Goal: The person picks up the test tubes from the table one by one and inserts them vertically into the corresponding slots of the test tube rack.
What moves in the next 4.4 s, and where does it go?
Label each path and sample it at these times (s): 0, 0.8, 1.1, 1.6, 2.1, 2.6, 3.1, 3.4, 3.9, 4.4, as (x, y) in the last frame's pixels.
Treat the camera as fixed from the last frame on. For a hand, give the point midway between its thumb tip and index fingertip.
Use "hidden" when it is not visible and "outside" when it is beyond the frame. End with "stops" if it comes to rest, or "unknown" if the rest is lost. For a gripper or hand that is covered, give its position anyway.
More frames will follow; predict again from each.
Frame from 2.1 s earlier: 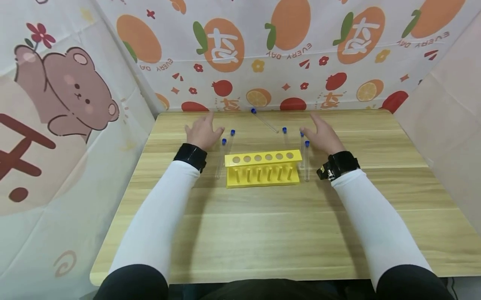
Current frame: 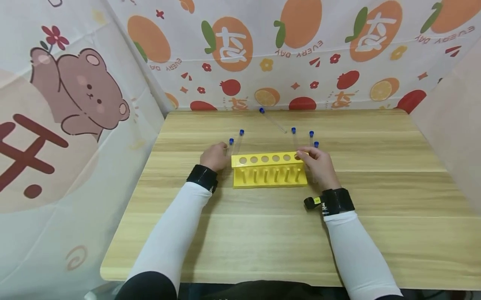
clear test tube with blue cap: (228, 157) (227, 156) (225, 155) (216, 145) (212, 132) (214, 124) (222, 126) (224, 126) (226, 127) (232, 128)
left hand: (216, 151) (213, 153) (212, 153) (204, 142) (201, 129) (204, 123) (212, 128) (215, 128) (217, 128) (222, 129)

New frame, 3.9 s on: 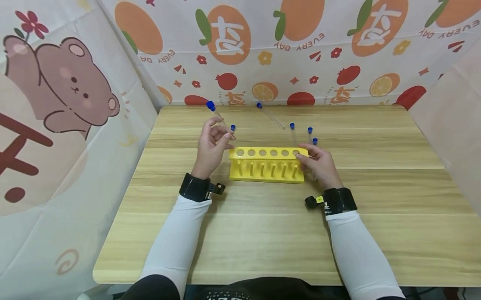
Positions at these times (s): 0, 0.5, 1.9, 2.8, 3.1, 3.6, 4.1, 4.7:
clear test tube with blue cap: (223, 124) (229, 126) (234, 133) (236, 137) (236, 137) (237, 138) (238, 139) (239, 144)
left hand: (214, 125) (218, 127) (224, 134) (226, 137) (225, 134) (226, 135) (226, 135) (228, 138)

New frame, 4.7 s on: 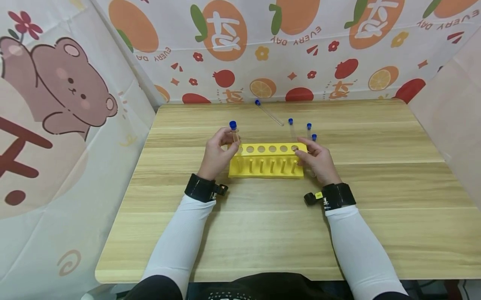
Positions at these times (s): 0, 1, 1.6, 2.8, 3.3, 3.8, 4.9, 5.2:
clear test tube with blue cap: (237, 142) (238, 145) (239, 149) (239, 151) stops
left hand: (226, 136) (227, 141) (228, 144) (229, 147) stops

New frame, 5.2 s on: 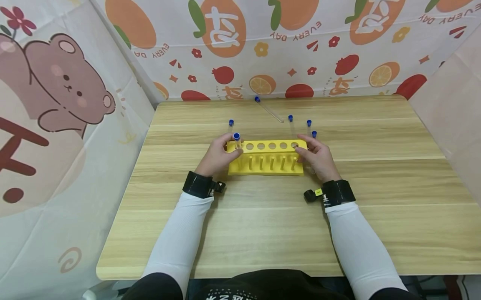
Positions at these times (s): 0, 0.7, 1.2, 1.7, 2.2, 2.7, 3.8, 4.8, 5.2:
left hand: (230, 146) (231, 145) (215, 133) (208, 126) (212, 128) (212, 132) (213, 138) (212, 140) (210, 143)

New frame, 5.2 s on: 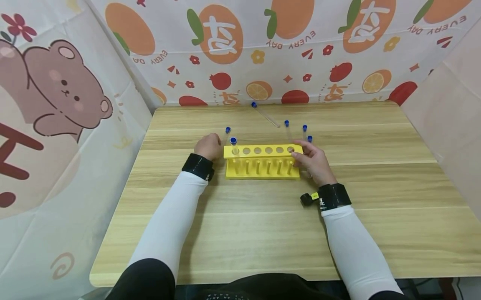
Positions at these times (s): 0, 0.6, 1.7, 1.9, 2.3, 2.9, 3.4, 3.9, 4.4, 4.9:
clear test tube with blue cap: (223, 144) (222, 141) (212, 126) (208, 121) (205, 117) (204, 114) (202, 113) (205, 111) (222, 111) (233, 116)
left hand: (207, 147) (208, 145) (200, 129) (196, 124) (194, 121) (194, 117) (193, 113) (198, 113) (214, 114) (223, 117)

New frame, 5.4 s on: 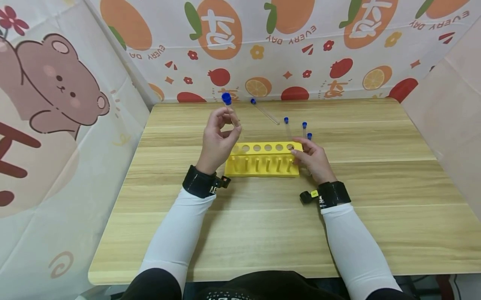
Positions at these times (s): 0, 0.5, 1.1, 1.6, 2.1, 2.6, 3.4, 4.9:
clear test tube with blue cap: (234, 118) (236, 120) (238, 124) (240, 126) (242, 129) (242, 131) (243, 132) (244, 136)
left hand: (224, 118) (226, 120) (227, 124) (229, 127) (230, 130) (230, 131) (232, 133) (234, 135)

